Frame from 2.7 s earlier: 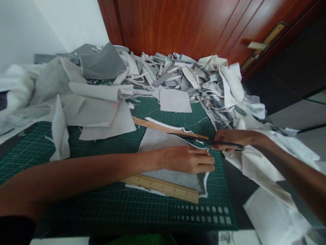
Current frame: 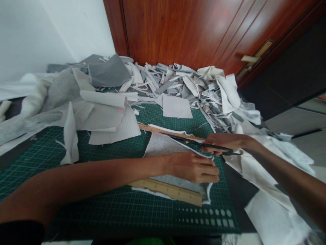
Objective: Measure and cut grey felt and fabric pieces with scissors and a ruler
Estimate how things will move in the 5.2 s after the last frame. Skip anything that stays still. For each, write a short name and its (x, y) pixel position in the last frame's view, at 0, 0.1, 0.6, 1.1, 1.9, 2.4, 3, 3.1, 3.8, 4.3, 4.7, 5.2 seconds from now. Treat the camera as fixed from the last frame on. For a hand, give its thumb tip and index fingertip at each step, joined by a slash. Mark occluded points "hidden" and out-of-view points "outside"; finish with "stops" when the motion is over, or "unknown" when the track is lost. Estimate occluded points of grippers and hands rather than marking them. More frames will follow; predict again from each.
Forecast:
black scissors: (200, 144) (199, 143) (196, 141) (194, 140) (190, 136) (189, 135) (188, 136) (187, 136) (184, 134) (179, 138) (172, 143) (173, 142)
light grey fabric piece with curled white edges: (177, 171) (177, 172) (176, 173) (180, 171) (184, 168) (184, 168) (184, 168) (184, 168) (170, 157) (166, 160) (159, 158) (158, 159)
wooden ruler: (171, 134) (171, 134) (171, 134) (171, 134) (171, 134) (171, 134) (165, 129) (166, 129) (164, 132) stops
long white fabric strip: (168, 130) (168, 130) (168, 130) (168, 130) (168, 130) (168, 130) (178, 127) (177, 127) (180, 129) (175, 130) (169, 131) (169, 132)
left hand: (212, 179)/(213, 179) (212, 182)/(213, 181) (212, 180)/(214, 180) (212, 179)/(215, 179) (201, 165)/(202, 165) (146, 130)/(151, 125) (140, 127)/(145, 128) (140, 127)/(140, 133) (146, 129)/(146, 125) (149, 132)/(149, 135) (147, 127)/(142, 137) (148, 131)/(144, 139)
right hand: (202, 155)/(215, 151) (200, 154)/(215, 150) (197, 152)/(214, 151) (197, 151)/(210, 150) (197, 144)/(206, 142) (199, 144)/(208, 141) (197, 145)/(207, 141) (198, 145)/(207, 140) (198, 149)/(196, 143) (191, 155)/(194, 150) (183, 158)/(193, 157) (186, 159)/(191, 155)

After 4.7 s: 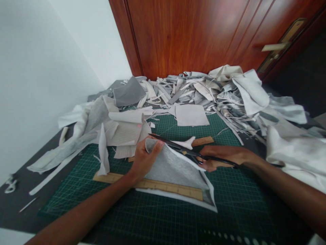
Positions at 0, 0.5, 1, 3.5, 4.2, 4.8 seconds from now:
left hand: (163, 140)/(159, 149) (164, 144)/(161, 151) (164, 148)/(164, 150) (157, 141)/(156, 148) stops
right hand: (202, 171)/(214, 169) (206, 172)/(212, 166) (208, 170)/(213, 168) (218, 178)/(216, 175) (213, 178)/(215, 176) (209, 178)/(212, 173)

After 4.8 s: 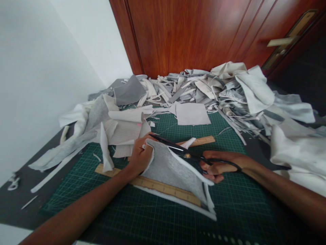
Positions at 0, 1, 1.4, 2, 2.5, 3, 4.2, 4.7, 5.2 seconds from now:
black scissors: (190, 156) (186, 156) (185, 159) (184, 159) (184, 158) stops
light grey fabric piece with curled white edges: (175, 176) (171, 171) (171, 174) (171, 175) (169, 175) (170, 175) (170, 176) (170, 183) (171, 185)
long white fabric strip: (186, 143) (179, 143) (179, 143) (179, 143) (177, 144) (177, 144) (175, 142) stops
left hand: (154, 141)/(154, 151) (157, 144)/(144, 158) (157, 146)/(141, 161) (158, 147)/(143, 161) (150, 146)/(138, 159) (149, 145)/(139, 159) (151, 147)/(139, 158) (154, 150)/(153, 152) (156, 151)/(153, 154)
right hand: (209, 179)/(213, 173) (197, 176)/(214, 175) (196, 180)/(211, 181) (194, 177)/(211, 181) (196, 176)/(211, 176) (196, 174)/(212, 174) (199, 175)/(213, 176) (197, 176)/(214, 175) (192, 175)/(212, 174)

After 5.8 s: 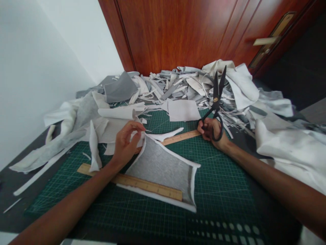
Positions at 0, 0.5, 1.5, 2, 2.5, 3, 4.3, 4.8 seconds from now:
black scissors: (215, 102) (210, 104) (207, 104) (207, 105) (196, 134) (193, 140) (309, 39) (297, 54)
light grey fabric piece with curled white edges: (160, 170) (164, 170) (167, 159) (167, 159) (165, 158) (169, 159) (273, 39) (218, 99)
wooden ruler: (130, 181) (130, 181) (130, 181) (130, 181) (130, 181) (127, 175) (166, 132) (165, 133)
wooden ruler: (172, 140) (173, 140) (172, 132) (171, 133) (179, 134) stops
long white fabric strip: (159, 137) (160, 136) (148, 128) stops
left hand: (141, 133)/(144, 132) (153, 139)/(145, 153) (160, 147)/(166, 134) (158, 147)/(167, 136) (152, 159)/(152, 166) (164, 167)/(165, 171) (160, 150)/(165, 136) (158, 148)/(160, 133)
right hand: (204, 117)/(203, 127) (201, 118)/(198, 128) (198, 119)/(194, 129) (197, 120)/(195, 130) (214, 137)/(222, 136) (211, 140)/(219, 138) (295, 68)/(304, 84) (289, 78)/(303, 82)

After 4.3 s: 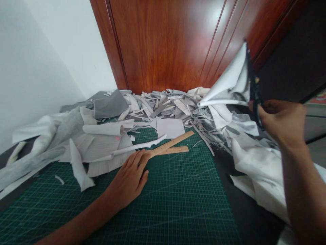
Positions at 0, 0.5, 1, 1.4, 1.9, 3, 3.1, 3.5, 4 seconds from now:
black scissors: (255, 85) (253, 92) (203, 126) (203, 128) (198, 136) (199, 139) stops
light grey fabric piece with curled white edges: (232, 83) (201, 120) stops
wooden ruler: (153, 152) (152, 153) (152, 155) (156, 163) (159, 160) (165, 169) (164, 168) (159, 170) (168, 168)
wooden ruler: (166, 151) (166, 151) (166, 151) (166, 151) (166, 151) (163, 170) (163, 173) (152, 173) (140, 175)
left hand: (147, 170)/(153, 154) (146, 168)/(148, 152) (139, 163)/(148, 152) (132, 165)/(142, 160) (144, 163)/(146, 160) (156, 170)/(160, 166) (155, 169)/(160, 166) (142, 176)/(149, 167) (135, 170)/(136, 171)
right hand: (250, 104)/(258, 114) (249, 109)/(258, 112) (216, 132)/(221, 129) (216, 133)/(221, 132) (208, 140)/(213, 138) (181, 187)/(173, 164) (179, 181)/(174, 167) (186, 175)/(184, 171) (192, 169)/(190, 167)

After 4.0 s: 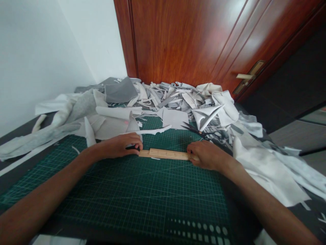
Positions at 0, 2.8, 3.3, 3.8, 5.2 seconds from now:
wooden ruler: (169, 154) hidden (107, 107) (107, 107) hidden
wooden ruler: (146, 154) hidden (126, 106) (126, 106) hidden
dark grey felt piece: (121, 91) hidden (120, 89) (167, 137) (186, 112)
right hand: (191, 158)/(190, 156) (153, 191)/(150, 181) (151, 189)/(149, 179) (180, 155)/(183, 136) (262, 140)/(252, 131)

